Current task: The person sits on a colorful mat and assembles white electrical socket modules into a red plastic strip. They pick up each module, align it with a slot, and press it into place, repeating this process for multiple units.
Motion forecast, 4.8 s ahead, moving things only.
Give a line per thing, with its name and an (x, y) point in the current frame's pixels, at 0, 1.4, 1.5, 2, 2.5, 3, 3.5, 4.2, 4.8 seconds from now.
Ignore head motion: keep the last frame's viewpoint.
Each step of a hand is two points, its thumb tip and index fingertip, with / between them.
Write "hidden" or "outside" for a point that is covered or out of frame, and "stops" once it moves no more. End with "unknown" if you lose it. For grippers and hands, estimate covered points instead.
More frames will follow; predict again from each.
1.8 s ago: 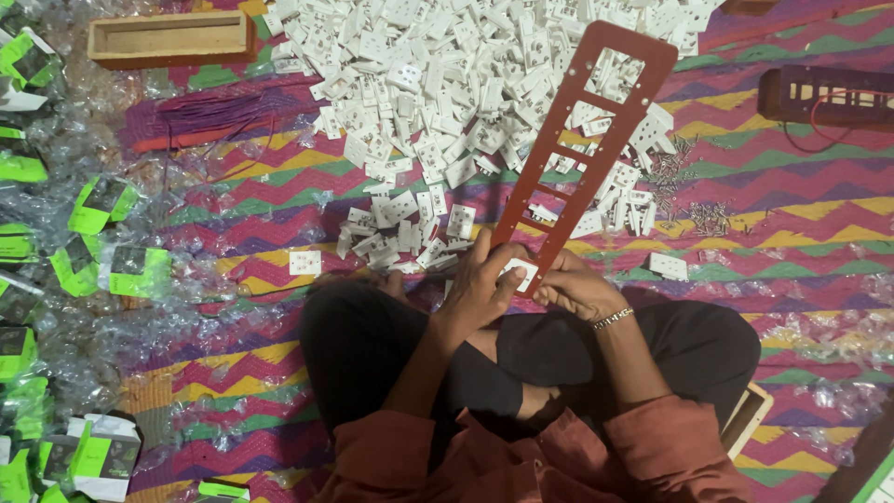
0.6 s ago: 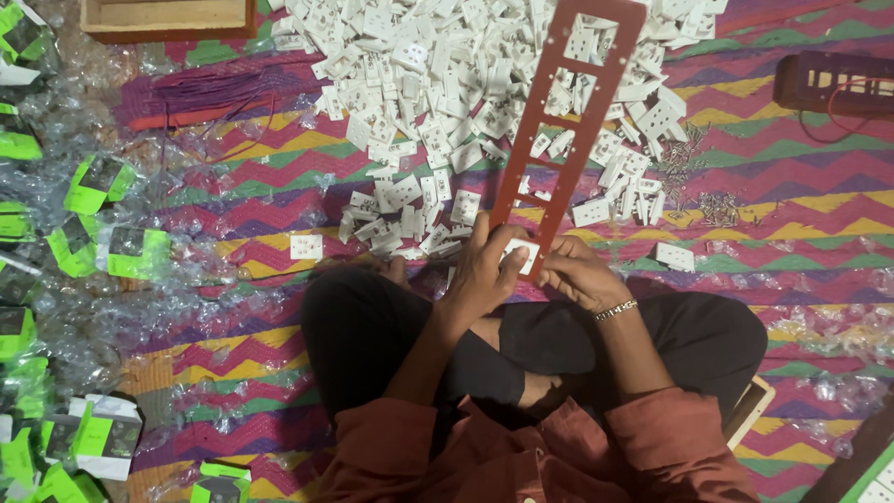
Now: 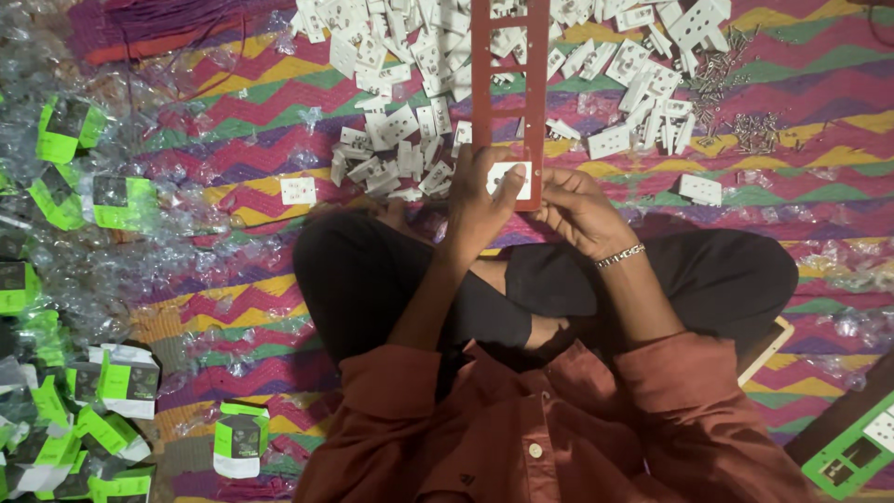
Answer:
red plastic slotted strip: (508, 73) (507, 74) (507, 77) (477, 83) (455, 85) (460, 90) (445, 82) (435, 82) (452, 96)
white square socket module: (508, 180) (510, 171) (509, 171) (476, 184) (454, 196) (453, 193) (439, 176) (434, 173) (468, 164)
left hand: (521, 170)/(507, 156) (528, 176)/(529, 162) (529, 176)/(524, 165) (478, 176)/(474, 157) (459, 167)/(451, 176) (457, 162)/(457, 168) (439, 160)/(407, 112) (430, 154)/(394, 105) (438, 138)/(440, 115)
right hand: (541, 184)/(527, 183) (550, 180)/(534, 171) (549, 182)/(531, 173) (504, 192)/(495, 177) (465, 183)/(463, 164) (472, 161)/(475, 157) (726, 356)/(731, 348) (789, 348)/(784, 341) outside

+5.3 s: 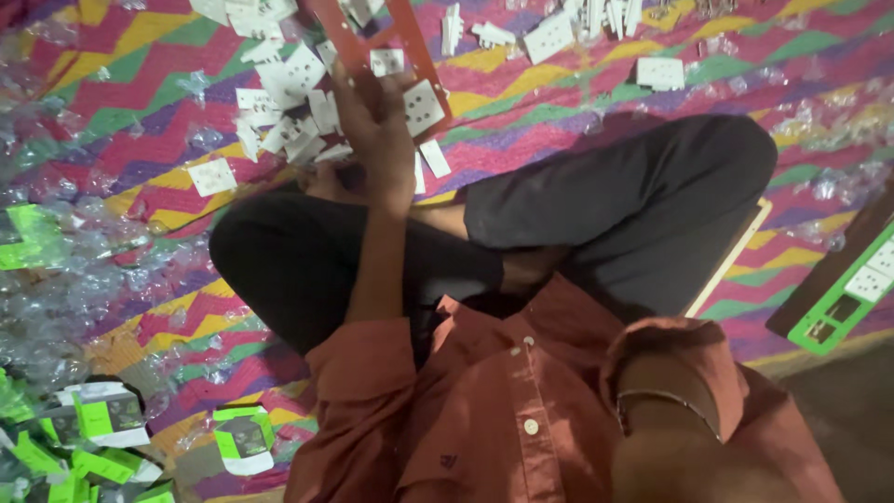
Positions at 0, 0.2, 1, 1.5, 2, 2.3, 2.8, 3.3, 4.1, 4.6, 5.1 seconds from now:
red plastic slotted strip: (370, 35) (371, 40) (311, 31) (322, 15) (322, 22) (320, 23) (321, 25) (324, 26) (329, 30) (319, 40) (318, 38)
white square socket module: (419, 108) (415, 115) (342, 123) (355, 128) (354, 129) (353, 129) (354, 130) (355, 128) (353, 128) (341, 126) (340, 126)
shallow wooden box: (729, 256) (729, 256) (729, 256) (729, 256) (729, 256) (671, 273) (675, 277) (692, 278) (719, 277) (740, 276) (772, 247)
left hand: (387, 80)/(343, 50) (379, 86)/(336, 59) (321, 74)/(295, 39) (328, 77)/(305, 43) (327, 78)/(305, 46) (326, 80)/(303, 48) (325, 81)/(307, 52) (328, 80)/(305, 49) (327, 80)/(307, 50) (318, 79)/(300, 50) (315, 80)/(297, 49)

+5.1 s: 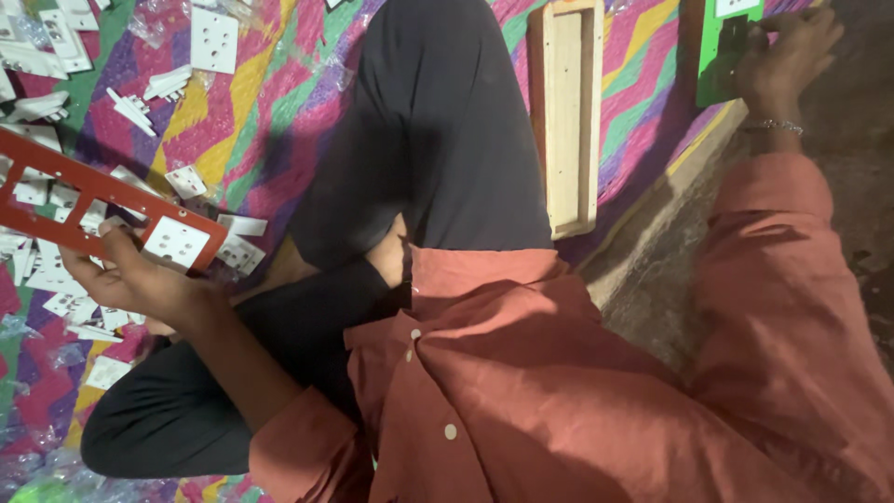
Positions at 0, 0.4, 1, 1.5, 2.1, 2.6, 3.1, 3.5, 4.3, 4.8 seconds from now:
red plastic slotted strip: (77, 196) (76, 197) (97, 172) (132, 126) (144, 125) (78, 169) (59, 131) (60, 115) (119, 96) (133, 92)
white square socket module: (176, 242) (176, 242) (226, 196) (242, 168) (243, 166) (229, 201) (243, 184) (245, 183) (260, 153) (250, 148)
white square socket module: (214, 39) (214, 39) (214, 39) (222, 44) (230, 49) stops
left hand: (111, 230)/(72, 218) (116, 230)/(78, 220) (167, 191)/(143, 189) (169, 179)/(179, 162) (159, 207)/(166, 161) (188, 186)/(135, 180) (233, 169)/(157, 167) (234, 162)/(155, 158) (234, 140)/(172, 137) (242, 125)/(153, 132)
right hand: (760, 33)/(763, 21) (772, 20)/(780, 8) (369, 0)/outside (319, 40)/(291, 1) (292, 1)/outside outside outside outside (264, 21)/(263, 26) (276, 109)/(265, 105)

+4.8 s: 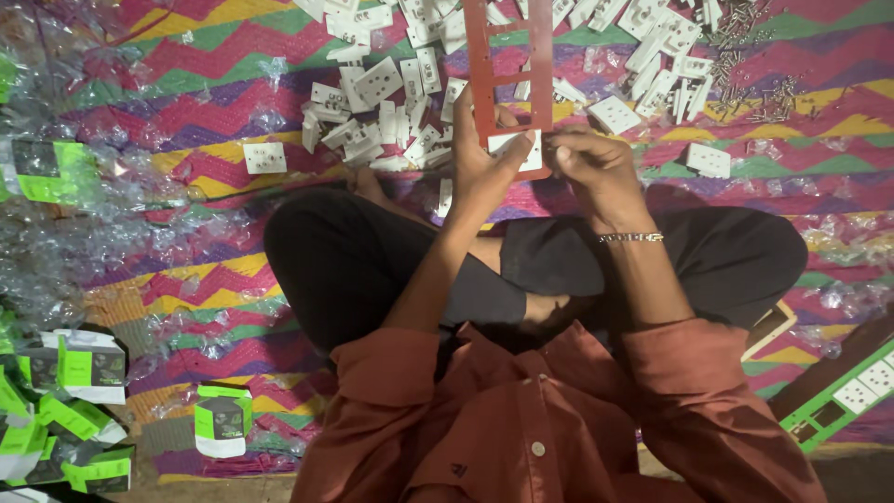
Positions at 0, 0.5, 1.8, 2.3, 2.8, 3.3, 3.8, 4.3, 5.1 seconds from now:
red plastic slotted strip: (510, 56) (516, 61) (526, 63) (481, 69) (477, 67) (515, 76) (523, 78) (520, 75) outside
white square socket module: (515, 151) (520, 152) (511, 146) (487, 159) (487, 158) (520, 151) (524, 154) (522, 152) (516, 153)
left hand: (529, 136)/(485, 81) (504, 120)/(491, 80) (527, 149)/(483, 79) (490, 172)/(478, 82) (486, 170)/(476, 84) (516, 169)/(503, 87) (526, 156)/(515, 80) (527, 155)/(509, 79) (518, 162)/(511, 84)
right hand: (560, 153)/(554, 144) (537, 157)/(548, 135) (532, 151)/(535, 138) (657, 113)/(650, 112) (753, 67)/(765, 84) (685, 82)/(686, 82) (541, 147)/(545, 145) (542, 147)/(538, 148) (529, 159)/(535, 151)

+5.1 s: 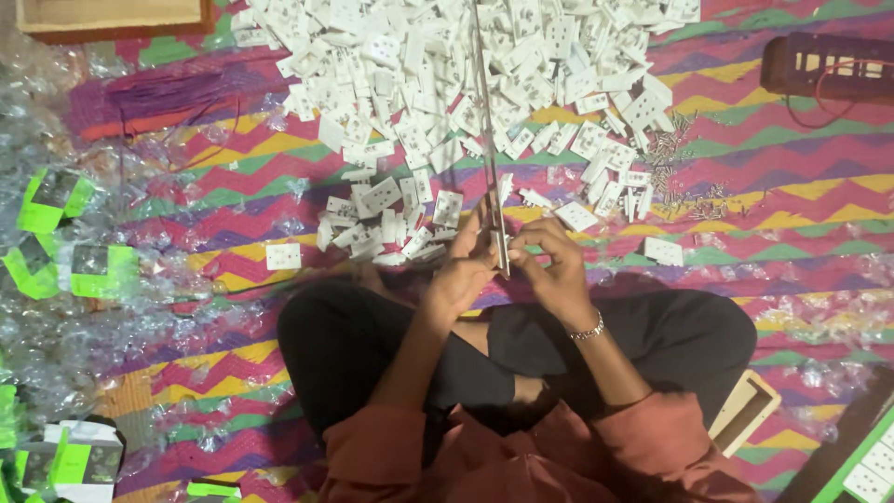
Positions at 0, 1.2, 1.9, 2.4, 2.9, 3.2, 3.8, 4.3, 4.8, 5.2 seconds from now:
red plastic slotted strip: (487, 133) (504, 173) (505, 183) (506, 183) (499, 182) (510, 185) (508, 183) (500, 178) (497, 178) (550, 176)
white square socket module: (500, 249) (506, 252) (507, 254) (507, 252) (503, 250) (509, 259) (510, 255) (507, 247) (489, 250) (483, 242)
left hand: (501, 256)/(493, 194) (502, 252)/(497, 194) (506, 256)/(499, 196) (507, 255)/(496, 195) (507, 261)/(495, 200) (507, 259)/(500, 203) (511, 257)/(498, 197) (512, 247)/(496, 194) (526, 257)/(483, 192) (500, 244)/(470, 183)
right hand: (511, 253)/(516, 247) (517, 261)/(520, 252) (524, 264)/(524, 252) (523, 261)/(525, 254) (527, 240)/(518, 241) (527, 243)/(518, 245) (529, 236)/(521, 243) (525, 237)/(517, 235) (509, 245)/(508, 246) (552, 228)/(563, 206)

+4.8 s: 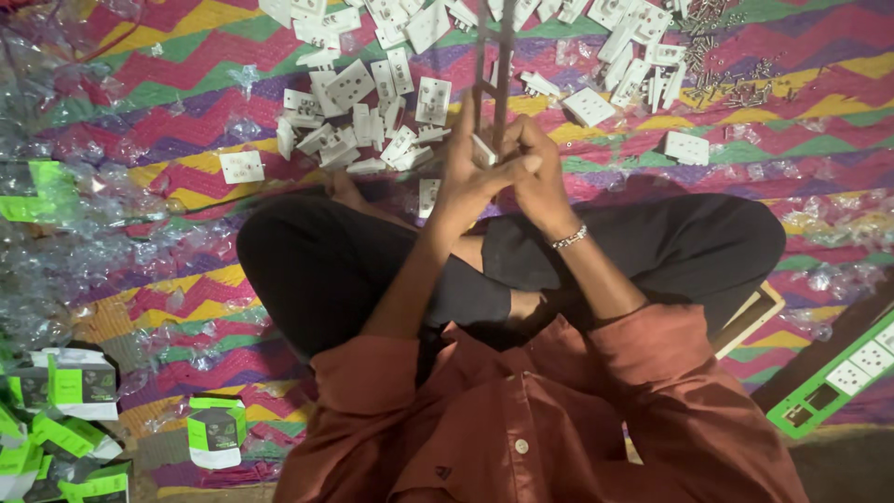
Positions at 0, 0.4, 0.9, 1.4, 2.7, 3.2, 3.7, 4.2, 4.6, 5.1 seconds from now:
red plastic slotted strip: (493, 59) (559, 54) (528, 56) (537, 57) (586, 103) (601, 114) (559, 61) (485, 41) (602, 61) (597, 99)
white square socket module: (483, 151) (476, 142) (466, 133) (479, 124) (509, 143) (518, 149) (485, 132) (455, 130) (486, 121) (512, 135)
narrow white switch module: hidden hidden (632, 78) (617, 75) (533, 119) (541, 139) (506, 112) (464, 98) (506, 105) (552, 120)
left hand: (526, 159)/(475, 78) (496, 144)/(460, 66) (488, 138)/(452, 67) (501, 129)/(455, 63) (526, 155)/(513, 86) (520, 153)/(529, 87) (525, 144)/(468, 68) (485, 120)/(449, 70) (515, 151)/(526, 105) (521, 159)/(526, 126)
right hand: (506, 144)/(505, 145) (555, 122)/(570, 94) (623, 81)/(638, 65) (635, 72)/(639, 57) (536, 111)/(529, 88) (549, 112)/(547, 107) (561, 89)/(572, 96) (690, 69)/(695, 57) (715, 46)/(719, 47) (655, 84)/(655, 79)

